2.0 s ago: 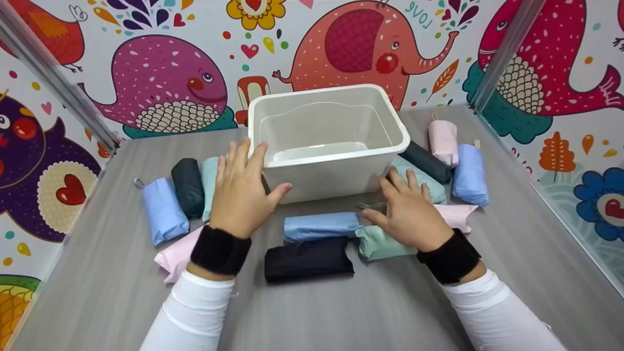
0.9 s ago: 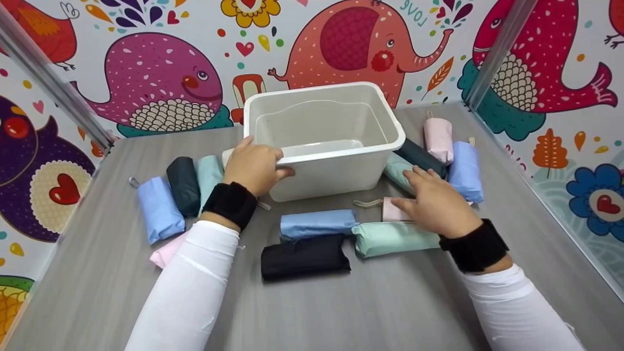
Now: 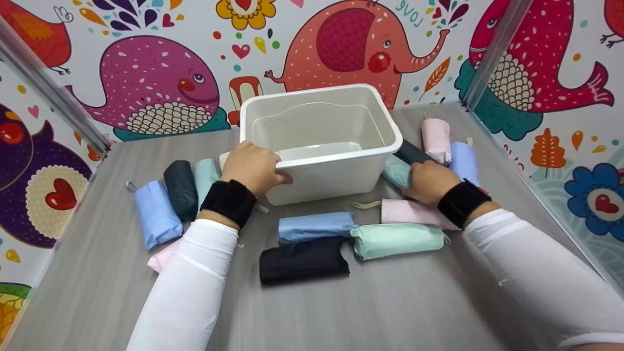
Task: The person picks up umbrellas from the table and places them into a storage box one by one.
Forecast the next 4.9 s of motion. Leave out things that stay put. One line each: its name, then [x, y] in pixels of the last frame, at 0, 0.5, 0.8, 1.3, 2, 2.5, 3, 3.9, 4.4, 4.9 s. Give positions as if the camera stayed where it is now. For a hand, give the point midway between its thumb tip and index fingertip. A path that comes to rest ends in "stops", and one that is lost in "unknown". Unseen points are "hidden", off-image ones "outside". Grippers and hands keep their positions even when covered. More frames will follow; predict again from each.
light teal folded umbrella: [403, 175] [401, 175] [406, 172] [424, 116] [345, 103] [344, 125] [341, 138] [337, 149] stops
right hand: [410, 189] [412, 190] [416, 185] [433, 136] [355, 114] [352, 137] [354, 151] stops

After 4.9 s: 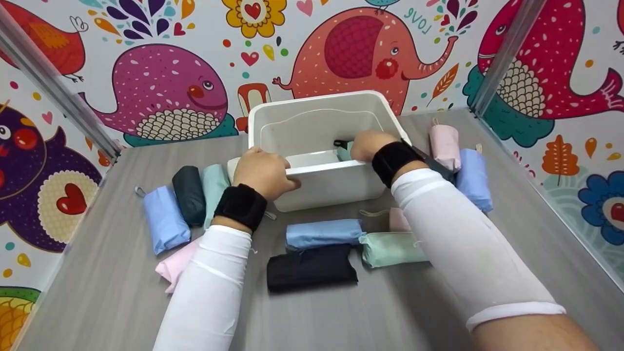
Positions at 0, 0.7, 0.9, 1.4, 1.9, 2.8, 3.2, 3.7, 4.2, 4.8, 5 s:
dark green folded umbrella: [441, 169] [441, 169] [441, 169] [441, 169] [441, 169] [413, 163] [410, 165] [407, 170] stops
right hand: [361, 162] [352, 136] [361, 128] [415, 108] [418, 131] [416, 165] [417, 175] [419, 180] stops

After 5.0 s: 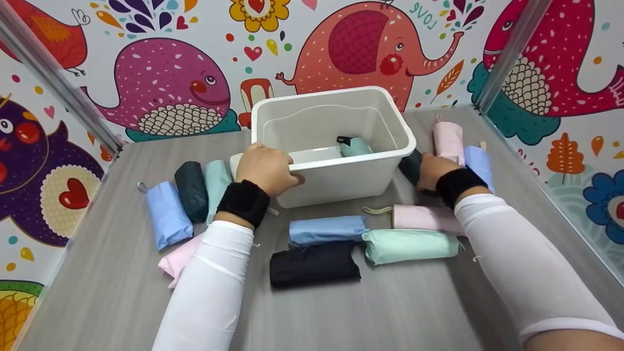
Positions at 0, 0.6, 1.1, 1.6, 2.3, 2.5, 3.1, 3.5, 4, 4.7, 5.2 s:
dark green folded umbrella: [413, 167] [413, 166] [418, 158] [426, 127] [413, 81] [394, 82] [360, 109] [359, 117] [359, 126] [356, 137] [354, 141]
right hand: [423, 180] [424, 177] [426, 169] [434, 144] [419, 95] [401, 96] [370, 125] [369, 131] [370, 139] [369, 156] [368, 158]

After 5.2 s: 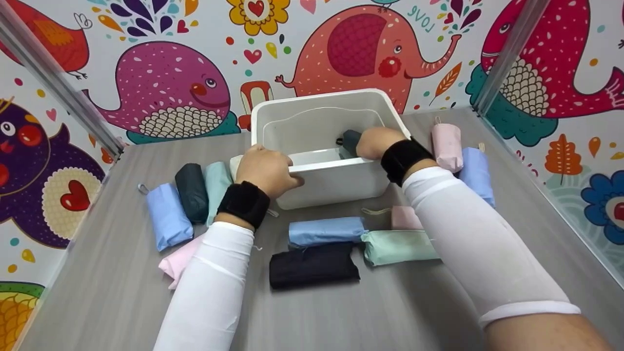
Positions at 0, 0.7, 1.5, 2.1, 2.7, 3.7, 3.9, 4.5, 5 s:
dark green folded umbrella: [353, 142] [352, 143] [349, 146] [345, 147] [301, 158] stops
right hand: [367, 159] [367, 162] [364, 163] [363, 164] [362, 162] [363, 153] [361, 146] [378, 119] [425, 115]

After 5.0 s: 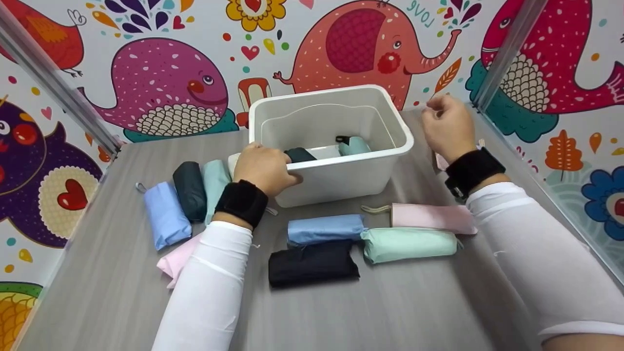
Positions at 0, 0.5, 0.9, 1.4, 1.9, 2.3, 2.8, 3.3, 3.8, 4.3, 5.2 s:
pale pink folded umbrella: [441, 161] [441, 161] [444, 141] [446, 141] [445, 140] [441, 150] [432, 159] [424, 162] [423, 156] [427, 130] [416, 77]
right hand: [425, 112] [442, 134] [442, 147] [431, 160] [431, 168] [434, 166] [434, 166] [425, 175] [428, 170] [431, 140] [412, 92]

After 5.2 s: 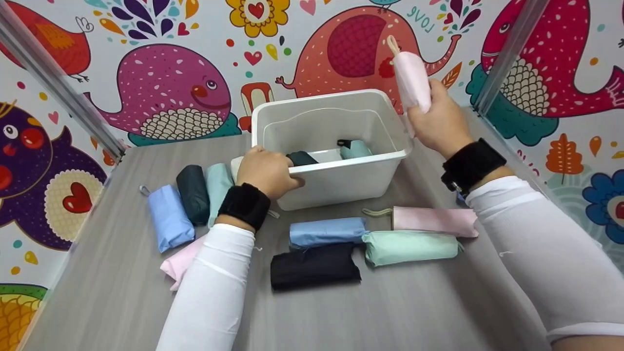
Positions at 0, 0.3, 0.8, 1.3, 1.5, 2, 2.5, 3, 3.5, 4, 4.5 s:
pale pink folded umbrella: [413, 84] [393, 87] [360, 97] [345, 110] [344, 113] [346, 118] [349, 123] [349, 127] [352, 129] [352, 132] [350, 137]
right hand: [413, 96] [396, 97] [365, 109] [351, 121] [351, 124] [354, 129] [355, 134] [355, 141] [355, 147] [355, 152] [354, 155]

